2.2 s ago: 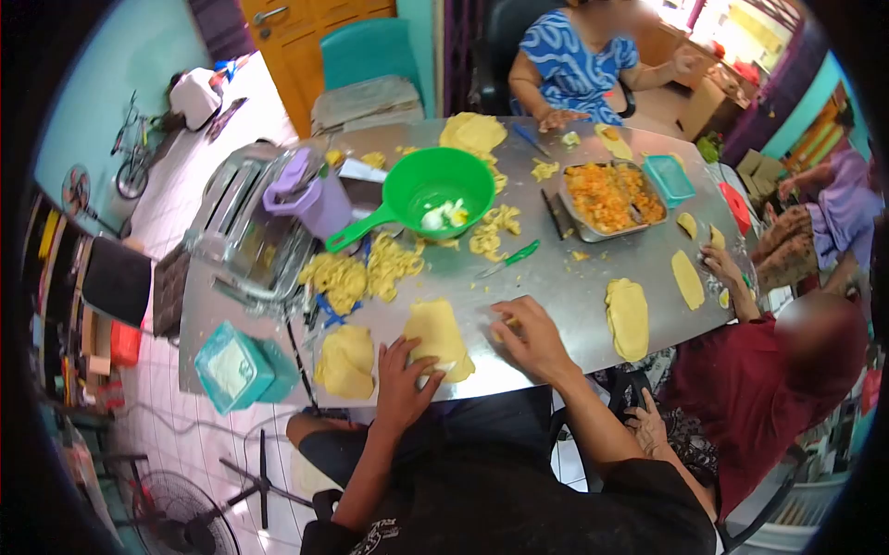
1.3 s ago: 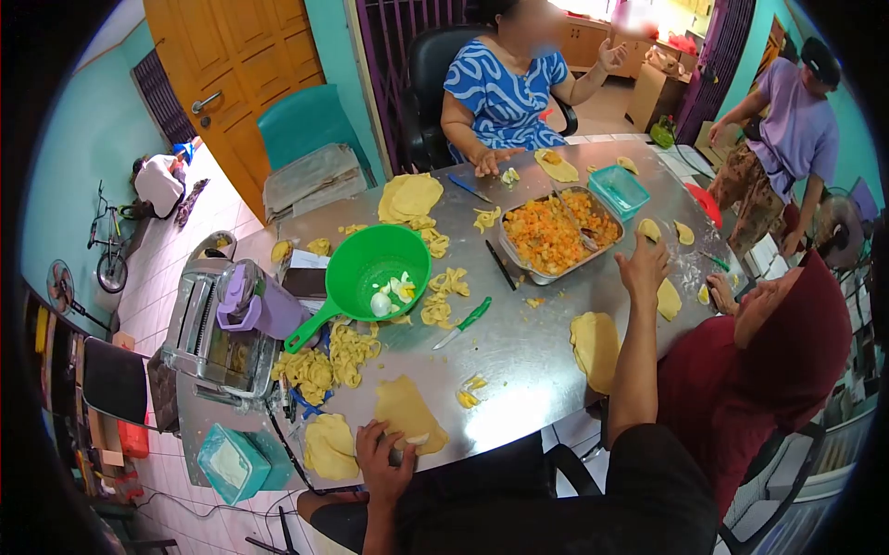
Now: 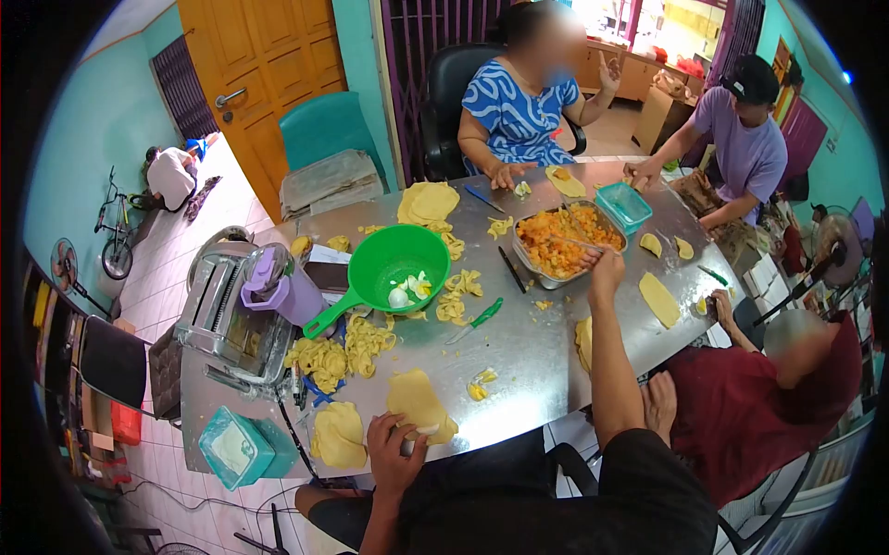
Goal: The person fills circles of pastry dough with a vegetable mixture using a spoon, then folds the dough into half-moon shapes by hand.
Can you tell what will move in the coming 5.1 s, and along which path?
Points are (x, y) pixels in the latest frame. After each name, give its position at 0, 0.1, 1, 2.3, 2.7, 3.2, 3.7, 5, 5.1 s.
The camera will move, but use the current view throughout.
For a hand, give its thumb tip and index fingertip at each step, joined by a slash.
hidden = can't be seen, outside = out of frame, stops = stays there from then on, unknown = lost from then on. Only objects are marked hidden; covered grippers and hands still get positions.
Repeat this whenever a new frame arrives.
yellow pastry dough sheet: (420, 404) (420, 404) (420, 404) (420, 404) (420, 404) (420, 404) (419, 403) (424, 422) (424, 422)
long metal spoon: (572, 241) (583, 241) (455, 392) (465, 402) (507, 353) (553, 292) stops
left hand: (424, 439)/(412, 430) (423, 438)/(411, 429) (434, 424)/(429, 414) (395, 421)/(398, 406) (409, 441)/(391, 411) (422, 449)/(386, 423) (387, 396)/(375, 375) (438, 460)/(423, 442) (439, 461)/(424, 443)
right hand: (608, 242)/(598, 243) (616, 244)/(605, 244) (472, 371)/(466, 379) (493, 392)/(485, 396) (574, 323)/(563, 316) (540, 314)/(545, 290) (408, 379)/(409, 365) (446, 457)/(433, 438) (446, 458)/(433, 437)

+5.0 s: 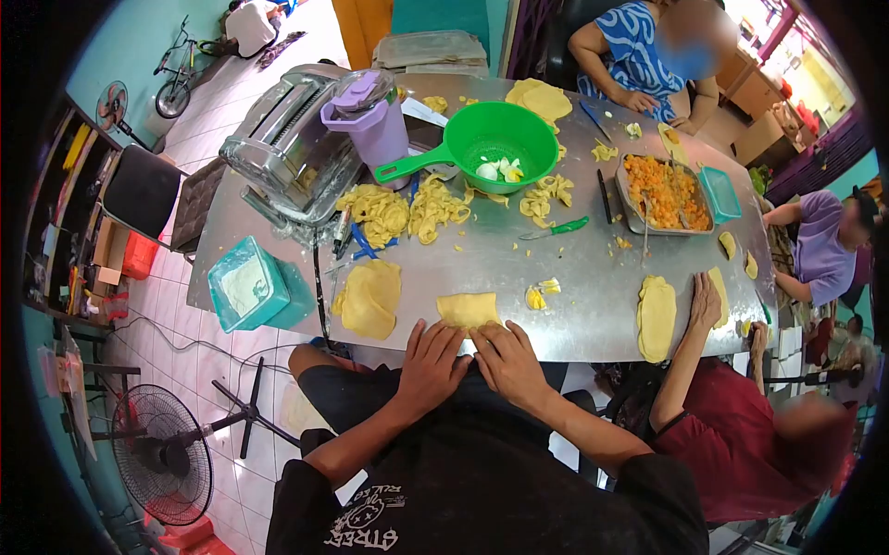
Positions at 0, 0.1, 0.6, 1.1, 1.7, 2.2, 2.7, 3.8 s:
left hand: (469, 358)/(462, 334) (468, 360)/(462, 334) (482, 356)/(441, 311) (498, 358)/(445, 313) (490, 347)/(445, 300) (478, 343)/(449, 297) (471, 355)/(450, 319) (481, 355)/(453, 314)
right hand: (479, 358)/(474, 333) (478, 359)/(474, 332) (481, 339)/(498, 294) unknown

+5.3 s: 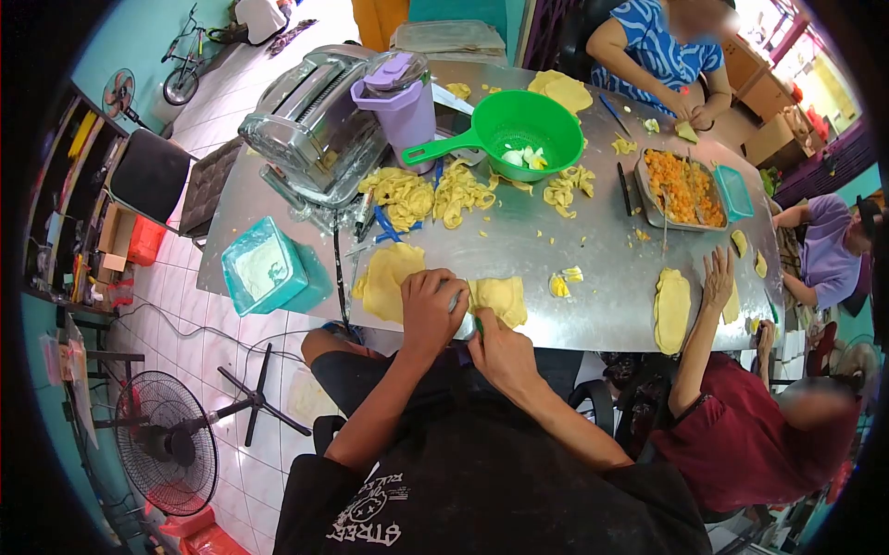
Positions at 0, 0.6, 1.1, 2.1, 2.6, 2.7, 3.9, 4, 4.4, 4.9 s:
yellow pastry dough sheet: (497, 300) (496, 302) (496, 301) (510, 301) (501, 291) (502, 294) (501, 300) (501, 301) (502, 313) (509, 329)
green-handled knife: (476, 319) (516, 329) (537, 293) (563, 218) stops
small strip of dough: hidden hidden hidden hidden hidden hidden hidden hidden (521, 289) (465, 290)
left hand: (464, 295)/(463, 289) (462, 299)/(459, 291) (463, 298)/(460, 290) (506, 311)/(493, 288) (513, 304)/(498, 287) (511, 303)/(504, 285) (509, 316)/(509, 297) (507, 320)/(508, 300) (504, 329)/(505, 310) (519, 347)/(511, 339)
right hand: (476, 335)/(481, 318) (533, 354)/(518, 330) (559, 298)/(541, 295) (581, 249)/(578, 223) (512, 275)/(507, 275) (514, 275)/(510, 276) (522, 291)/(516, 294) (521, 294)/(516, 295) (526, 295)/(518, 295) (513, 299)/(506, 302)

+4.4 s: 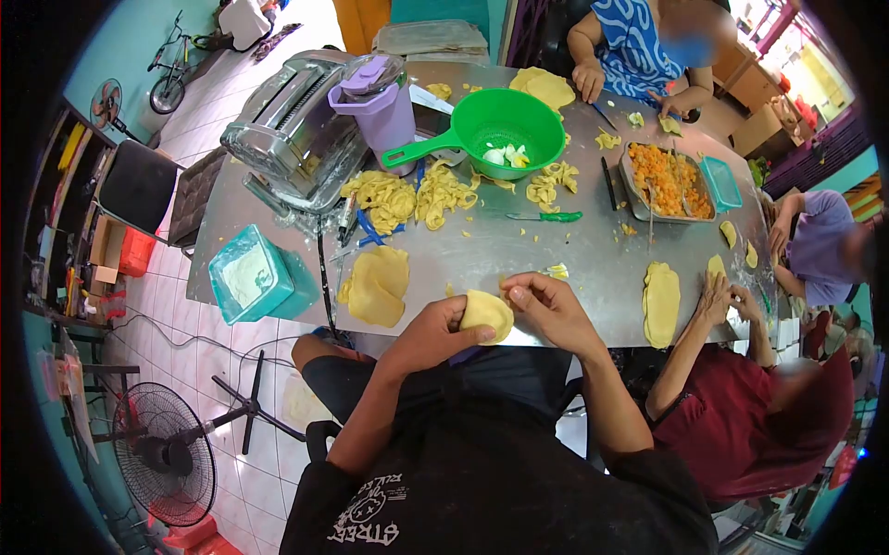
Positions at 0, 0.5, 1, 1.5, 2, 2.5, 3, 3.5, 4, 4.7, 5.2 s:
yellow pastry dough sheet: (486, 314) (494, 329) (493, 330) (487, 325) (484, 321) (483, 318) (480, 316) (480, 313) (484, 311) stops
small strip of dough: (503, 289) (446, 291) stops
left hand: (488, 329)/(489, 310) (503, 347)/(496, 339) (504, 345)/(497, 336) (501, 342)/(489, 330) (495, 339)/(484, 331) (493, 338)/(483, 330) (495, 331)/(490, 318) (488, 327)/(486, 312) (492, 328)/(488, 313) (493, 319)/(490, 306) (492, 317)/(490, 301)
right hand: (509, 294)/(501, 294) (496, 299)/(489, 302) (499, 306)/(494, 306) (493, 306)/(491, 302) (493, 300)/(488, 294) (490, 300)/(492, 295) (495, 302)/(491, 296) (496, 301)/(492, 293) (500, 295)/(497, 288) stops

